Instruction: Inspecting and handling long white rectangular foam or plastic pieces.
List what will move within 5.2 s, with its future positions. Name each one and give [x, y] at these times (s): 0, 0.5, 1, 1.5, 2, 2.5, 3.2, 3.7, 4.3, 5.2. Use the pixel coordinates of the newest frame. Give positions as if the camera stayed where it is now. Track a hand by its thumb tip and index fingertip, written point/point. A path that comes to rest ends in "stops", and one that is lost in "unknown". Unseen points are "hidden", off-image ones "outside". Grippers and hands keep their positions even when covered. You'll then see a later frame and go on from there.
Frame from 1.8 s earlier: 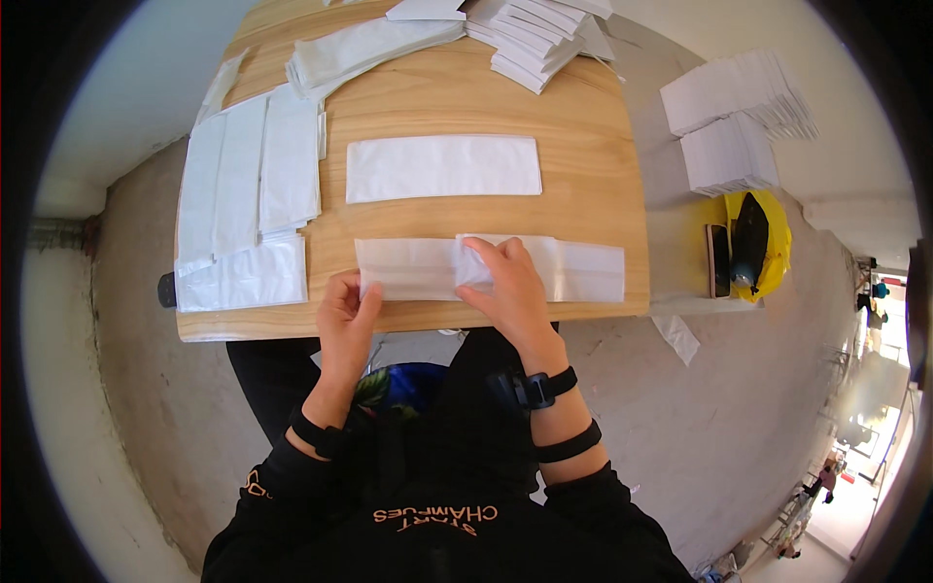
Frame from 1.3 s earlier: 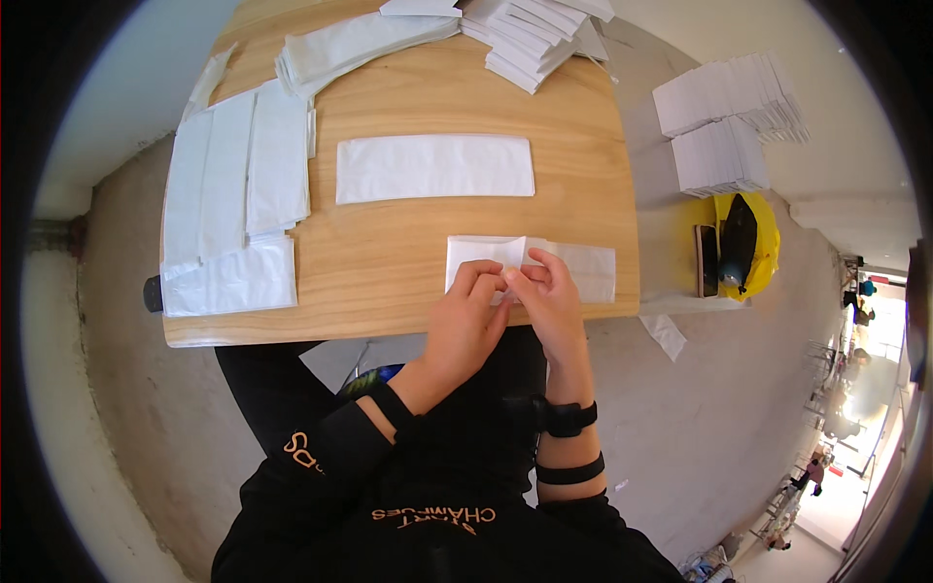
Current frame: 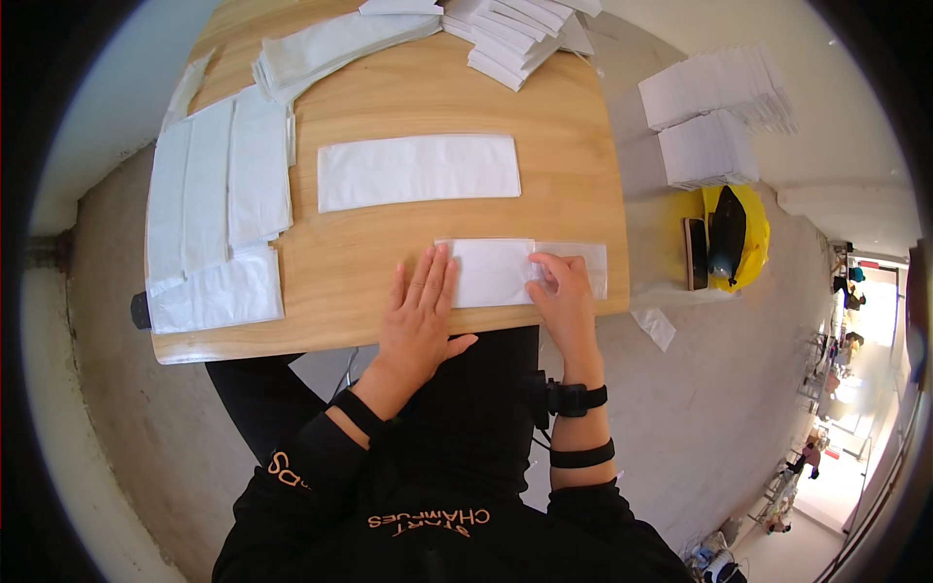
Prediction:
long white plastic sheet: [507, 273] [584, 280] stops
long white plastic sheet: [418, 169] [421, 168] [419, 170] [420, 175] [413, 215] [408, 254] [432, 276] [421, 285] [418, 270] [402, 272]
left hand: [473, 337]/[449, 260] [368, 206]/[364, 173] [359, 193]/[357, 189] [355, 193]/[353, 186] [323, 260]/[324, 253] [325, 292]/[326, 288] [451, 287]/[456, 272] [345, 297]/[337, 284] [349, 280]/[342, 264] [284, 287]/[292, 273]
right hand: [532, 286]/[536, 260] [511, 196]/[511, 174] [499, 190]/[510, 172] [486, 185]/[487, 173] [492, 223]/[496, 208] [495, 259]/[499, 247] [470, 299]/[519, 248] [501, 279]/[517, 257] [531, 273]/[546, 258] [501, 286]/[510, 258]

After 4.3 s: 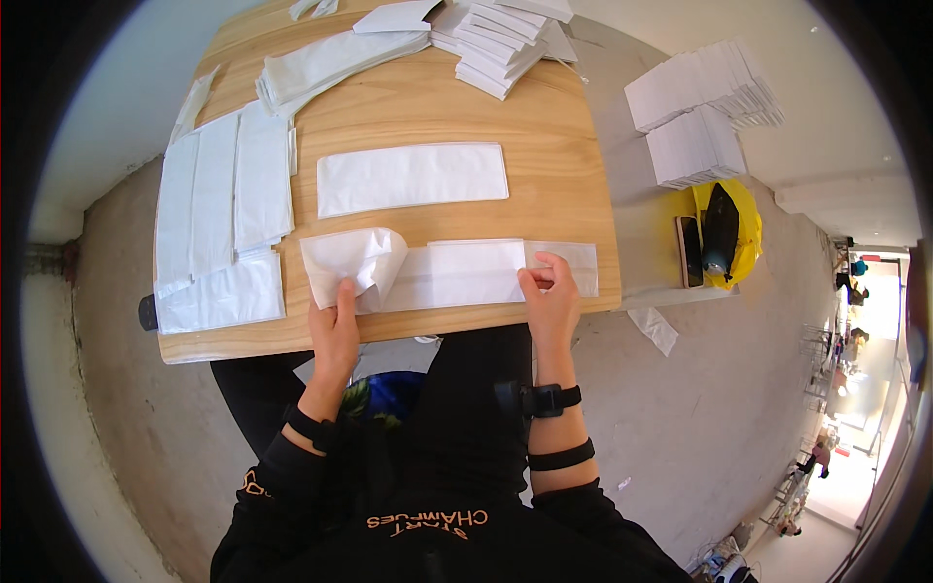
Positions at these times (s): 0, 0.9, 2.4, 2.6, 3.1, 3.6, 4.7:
long white plastic sheet: [577, 268] [577, 268] [564, 270] [563, 267] [496, 255] [481, 267] [444, 268]
long white plastic sheet: [415, 275] [400, 278] [373, 279] stops
left hand: [347, 281]/[341, 268] [286, 288]/[293, 276] [437, 345]/[422, 273] [437, 343]/[420, 273] [458, 312]/[446, 266] [454, 303]/[440, 270] [453, 337]/[440, 281]
right hand: [523, 273]/[537, 258] [494, 286]/[502, 259] [578, 273]/[591, 272] [575, 274]/[581, 272] [460, 294]/[469, 279] [516, 281]/[522, 259] [491, 283]/[490, 262]

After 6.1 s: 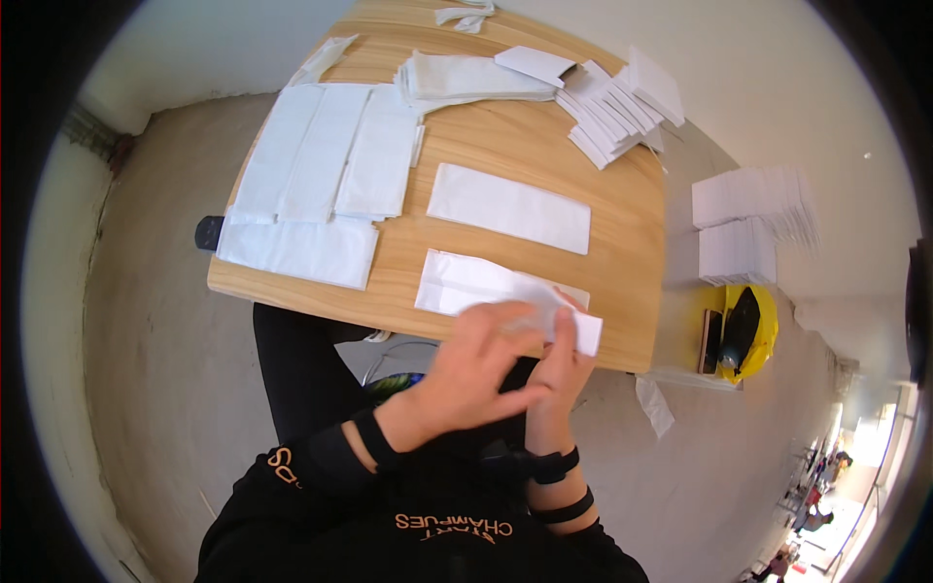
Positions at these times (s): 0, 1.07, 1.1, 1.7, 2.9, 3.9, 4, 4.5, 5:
long white plastic sheet: [503, 291] [561, 315] [559, 315] [555, 315] [516, 301] [555, 297] [554, 297] [555, 310] [559, 309]
left hand: [528, 384]/[531, 327] [480, 321]/[495, 305] [478, 321]/[493, 307] [477, 320]/[487, 310] [438, 292]/[432, 287] [559, 347]/[567, 320] [551, 355]/[564, 327] [516, 360]/[526, 303] [512, 360]/[519, 301]
right hand: [551, 315]/[569, 295] [643, 326]/[647, 316] [642, 325]/[647, 315] [624, 332]/[646, 329] [518, 322]/[534, 289] [566, 304]/[571, 294] [571, 304]/[580, 294] [570, 311]/[585, 300] [579, 328]/[590, 307]

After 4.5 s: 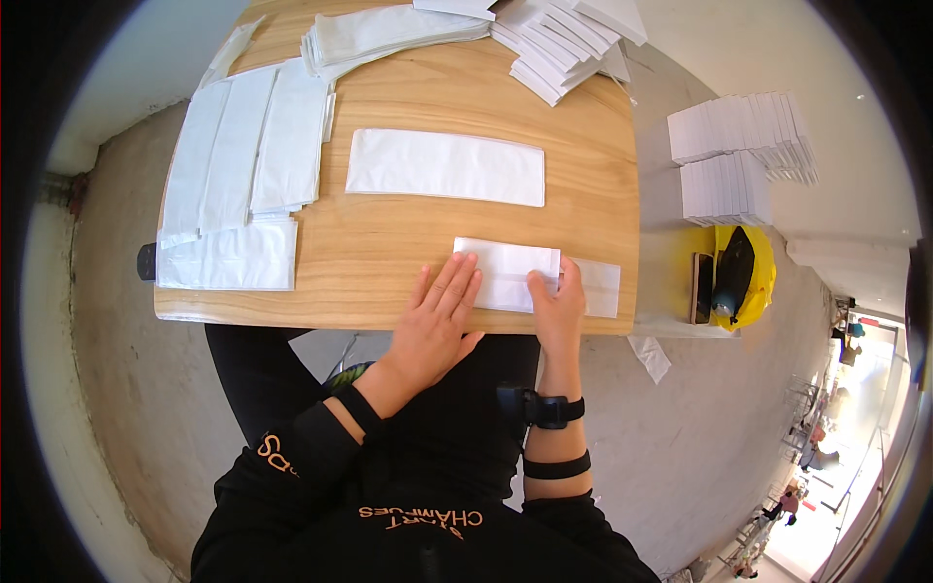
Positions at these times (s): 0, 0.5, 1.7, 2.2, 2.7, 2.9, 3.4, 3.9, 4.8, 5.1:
long white plastic sheet: [513, 277] [516, 277] [575, 287] stops
long white plastic sheet: [446, 165] [446, 165] [450, 165] [448, 164] [402, 235] [384, 237] [387, 245] [385, 246] [416, 270] [401, 270]
left hand: [477, 336]/[479, 272] [473, 336]/[471, 270] [417, 188]/[417, 181] [409, 183]/[407, 178] [394, 264]/[386, 246] [453, 264]/[446, 240] [447, 257]/[449, 249] [449, 274]/[445, 268] [413, 269]/[410, 260] [436, 276]/[433, 260]
right hand: [535, 273]/[552, 257] [548, 291]/[558, 266] [532, 202]/[537, 191] [523, 193]/[533, 175] [491, 242]/[488, 222] [486, 249]/[481, 229] [464, 265]/[472, 247] [461, 271]/[472, 250] [486, 284]/[488, 269] [480, 283]/[482, 269]

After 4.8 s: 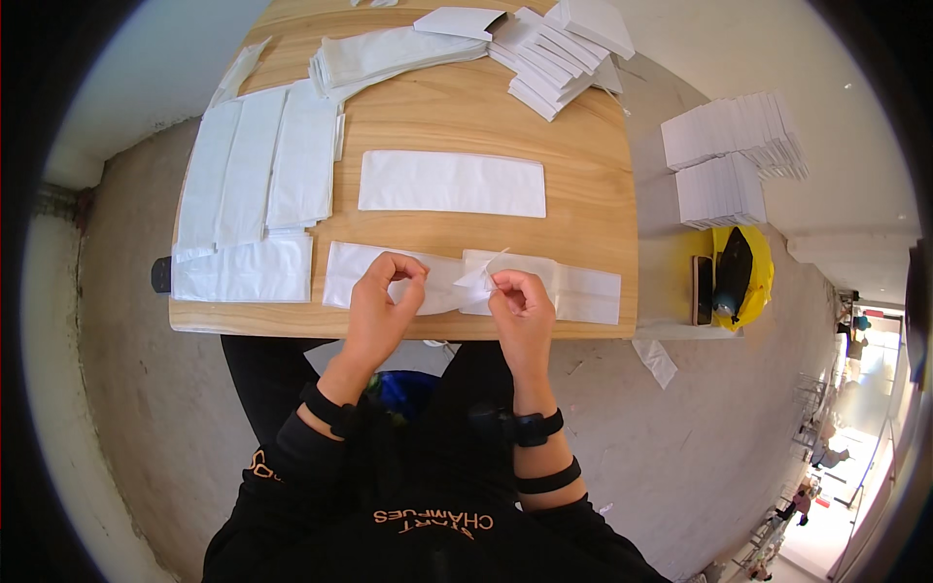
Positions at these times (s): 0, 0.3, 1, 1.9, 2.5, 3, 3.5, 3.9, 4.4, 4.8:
long white plastic sheet: [577, 294] [577, 294] [577, 294] [577, 294] [577, 294] [577, 294] [582, 294] [583, 293] [547, 275] [514, 275]
long white plastic sheet: [426, 281] [412, 282] [429, 286] [460, 279] [451, 278] [443, 280] [429, 275] [429, 276] [420, 275] [420, 275]
left hand: [422, 282]/[420, 272] [444, 287]/[442, 272] [348, 299]/[355, 284] [404, 285]/[408, 276] [362, 290]/[363, 279] [457, 333]/[455, 263] [474, 347]/[478, 271] [470, 347]/[477, 271] [483, 328]/[482, 264] [480, 304]/[478, 277]
right hand: [492, 294]/[493, 279] [486, 293]/[487, 280] [502, 280]/[507, 272] [549, 291]/[565, 276] [514, 307]/[518, 280] [517, 308]/[520, 279] [568, 313]/[589, 293] [592, 307]/[610, 305] [534, 302]/[545, 297] [494, 307]/[501, 298]

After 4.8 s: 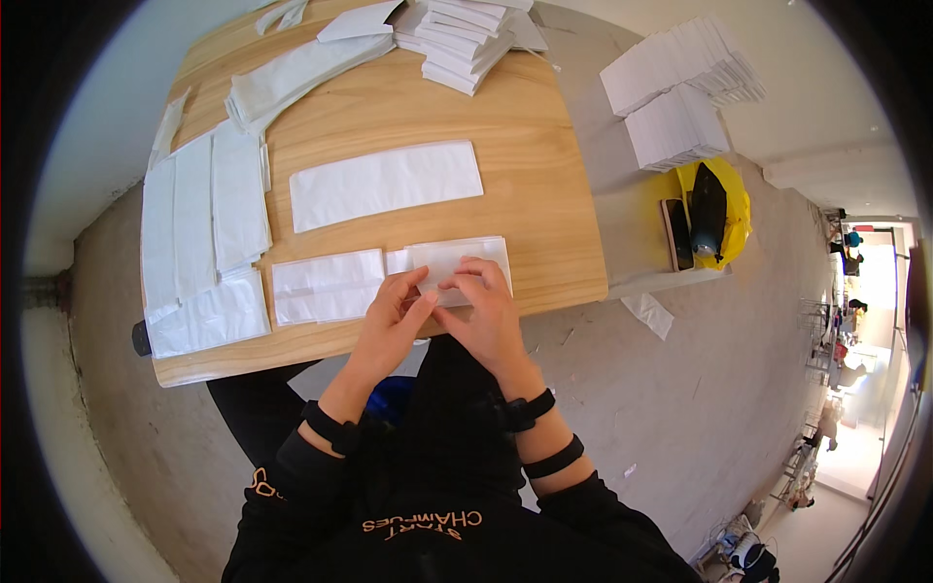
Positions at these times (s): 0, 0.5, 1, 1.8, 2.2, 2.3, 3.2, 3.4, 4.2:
long white plastic sheet: [455, 262] [453, 272] [469, 268] [434, 266] [425, 274] [422, 275] hidden hidden hidden
long white plastic sheet: [373, 281] [373, 281] [373, 281] [373, 281] [369, 279] [367, 279] [440, 265] [473, 263] [474, 269]
left hand: [433, 298]/[429, 270] [432, 301]/[421, 275] [468, 335]/[461, 267] [459, 337]/[444, 258] [322, 306]/[295, 280] [296, 308]/[275, 291] [391, 317]/[330, 263] [381, 304]/[352, 272] [390, 307]/[391, 298]
right hand: [450, 298]/[454, 287] [500, 279]/[501, 259] [498, 279]/[502, 256] [457, 271]/[459, 245] [448, 277]/[464, 245] [449, 277]/[464, 245] [509, 252]/[510, 242] [557, 249]/[565, 227] [574, 274]/[596, 264]

